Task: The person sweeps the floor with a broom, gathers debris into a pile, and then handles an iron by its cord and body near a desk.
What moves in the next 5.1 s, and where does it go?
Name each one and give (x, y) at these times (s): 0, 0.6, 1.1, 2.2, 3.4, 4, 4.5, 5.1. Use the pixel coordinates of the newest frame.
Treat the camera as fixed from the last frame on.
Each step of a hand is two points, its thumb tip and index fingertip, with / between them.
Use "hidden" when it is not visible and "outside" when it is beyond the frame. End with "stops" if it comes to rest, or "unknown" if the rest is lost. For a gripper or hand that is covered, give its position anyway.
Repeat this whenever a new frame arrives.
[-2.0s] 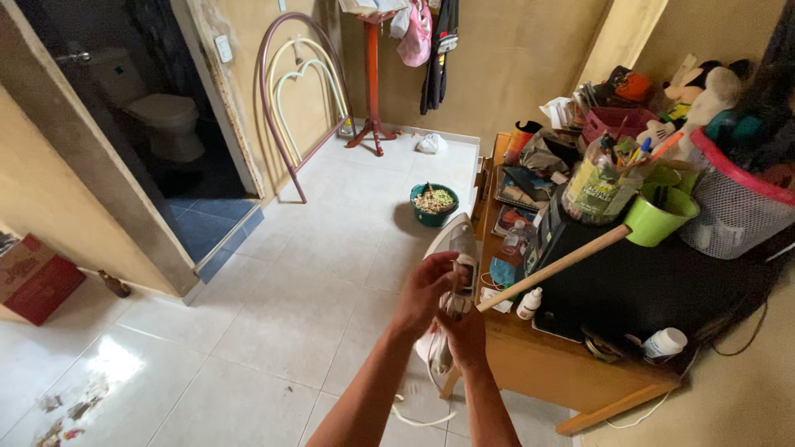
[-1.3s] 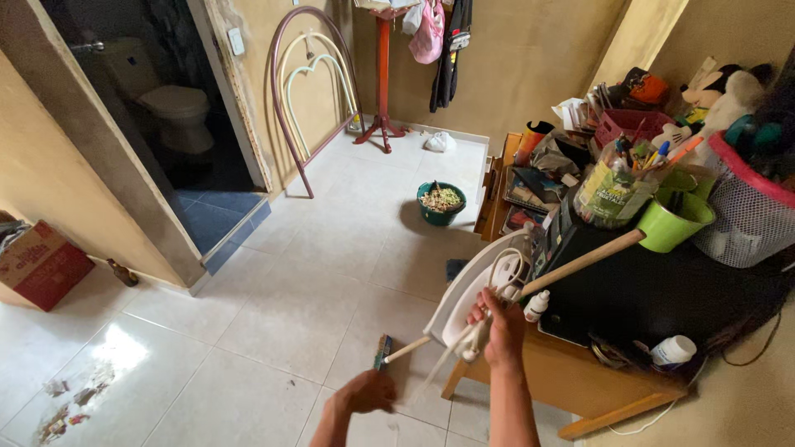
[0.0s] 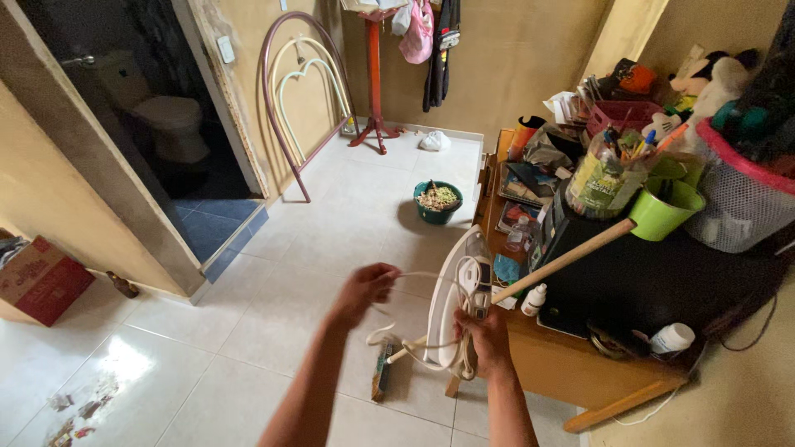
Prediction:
white clothes iron with cord: (462, 298) (457, 301) (463, 300) (474, 301) (455, 308) (472, 309) (475, 308) (479, 307)
left hand: (396, 277)/(402, 279) (452, 309)/(453, 294) (387, 315)/(395, 336) (368, 328)/(372, 332) (460, 333)/(446, 319) (437, 331)/(434, 320) (447, 338)/(440, 333) (459, 359)/(432, 358)
right hand: (457, 312)/(462, 309) (440, 328)/(449, 306) (463, 314)/(462, 302) (468, 319)/(477, 308) (476, 346)/(450, 322) (471, 316)/(460, 319) (461, 321)/(463, 318) (471, 332)/(464, 301)

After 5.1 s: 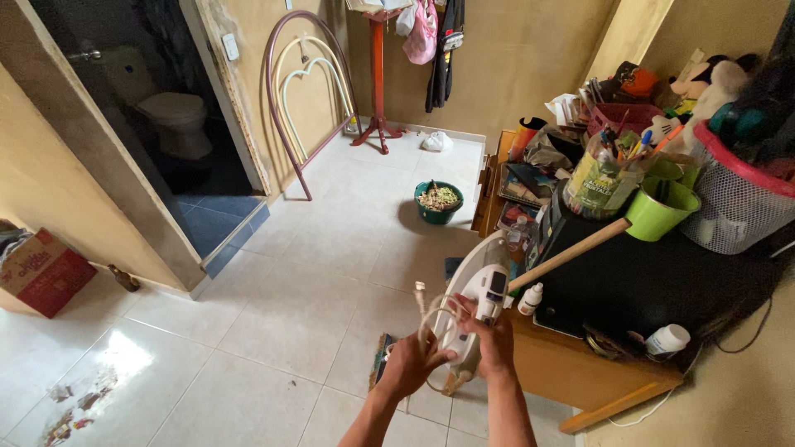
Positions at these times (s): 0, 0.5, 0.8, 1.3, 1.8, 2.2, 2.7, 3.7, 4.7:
white clothes iron with cord: (476, 300) (471, 309) (472, 303) (476, 306) (478, 321) (473, 320) (462, 313) (430, 310) (447, 294)
left hand: (454, 351)/(428, 350) (456, 382)/(426, 367) (466, 376)/(435, 346) (466, 370)/(449, 331) (468, 372)/(450, 354) (469, 358)/(449, 348) (460, 370)/(460, 348) (446, 385)/(443, 389) (448, 341)/(452, 330)
right hand: (467, 325)/(461, 295) (458, 339)/(446, 313) (458, 329)/(458, 320) (442, 329)/(442, 322) (432, 342)/(442, 331) (433, 336)/(452, 334) (437, 337)/(453, 320) (432, 331)/(446, 308) (451, 320)/(463, 298)

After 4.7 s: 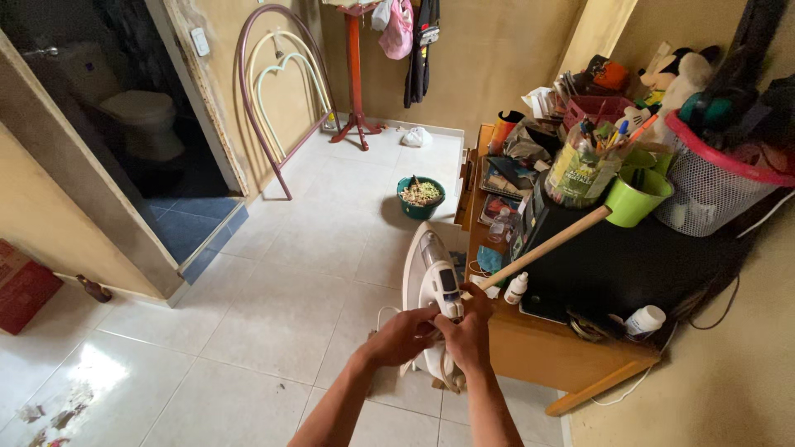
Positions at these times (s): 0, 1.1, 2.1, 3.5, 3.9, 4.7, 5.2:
white clothes iron with cord: (434, 292) (442, 294) (454, 293) (786, 425) (779, 401) (565, 418) (550, 429)
left hand: (437, 339)/(440, 327) (433, 316)/(433, 300) (445, 294)/(434, 302) (597, 434)/(583, 395) outside/(590, 411) (536, 443)/(539, 427) (529, 436)/(535, 415)
right hand: (439, 317)/(449, 295) (440, 314)/(460, 274) (442, 324)/(448, 298) outside/(643, 430) outside/(654, 429) outside/(575, 434) outside/(566, 434)

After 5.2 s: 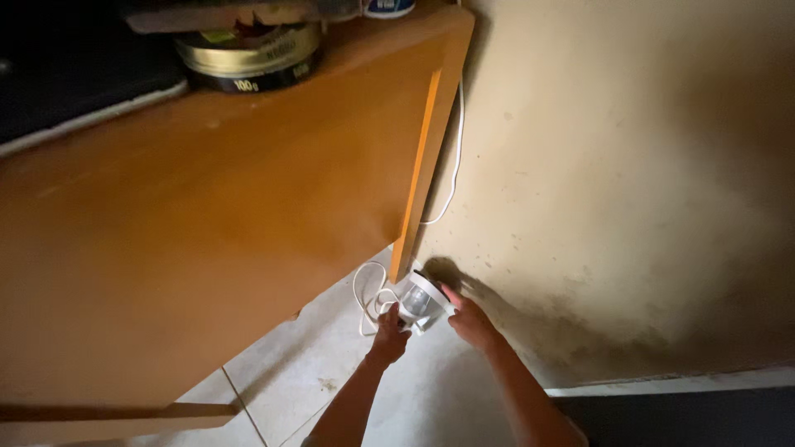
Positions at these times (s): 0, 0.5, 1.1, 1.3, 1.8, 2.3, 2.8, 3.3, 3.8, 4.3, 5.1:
white clothes iron with cord: (421, 303) (453, 295) stops
left hand: (411, 331)/(397, 299) (392, 331)/(390, 312) (314, 264)/(318, 255) (4, 126)/(47, 130) unknown
right hand: (454, 321)/(443, 282) (490, 317)/(475, 284) (420, 178)/(391, 169) outside unknown

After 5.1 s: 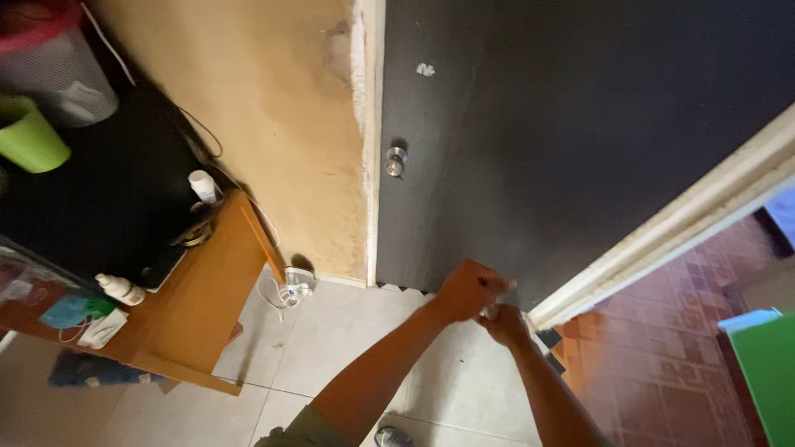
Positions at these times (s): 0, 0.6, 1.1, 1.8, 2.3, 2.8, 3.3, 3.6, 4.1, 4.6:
broom with wooden handle: (494, 310) (378, 311) (198, 429) outside outside outside outside hidden hidden hidden
left hand: (509, 284)/(494, 300) (376, 246)/(361, 280) (103, 386)/(109, 411) outside unknown
right hand: (471, 315)/(487, 314) (360, 295)/(366, 294) (180, 435)/(191, 429) outside outside outside outside unknown

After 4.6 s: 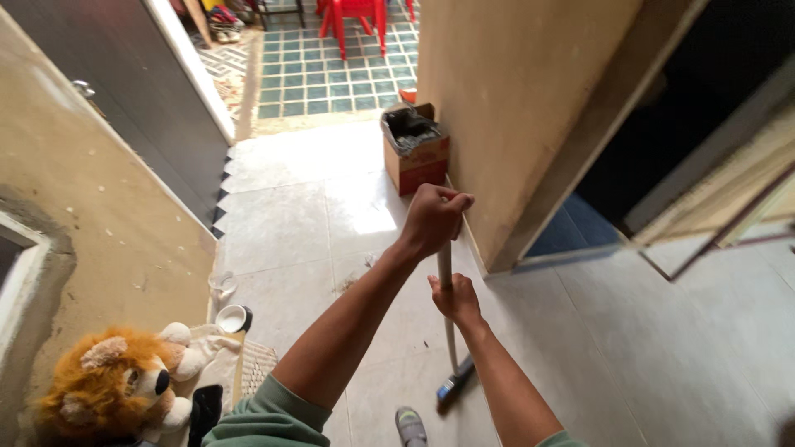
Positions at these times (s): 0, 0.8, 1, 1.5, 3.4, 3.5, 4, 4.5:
broom with wooden handle: (446, 288) (413, 208) (407, 205) (366, 234) outside outside outside outside
left hand: (468, 196)/(458, 225) (443, 123)/(436, 150) (432, 122)/(431, 144) (344, 84)/(340, 98) outside outside unknown
right hand: (430, 276)/(441, 294) (402, 204)/(408, 219) (395, 207)/(402, 223) (349, 230)/(351, 227) outside outside outside outside

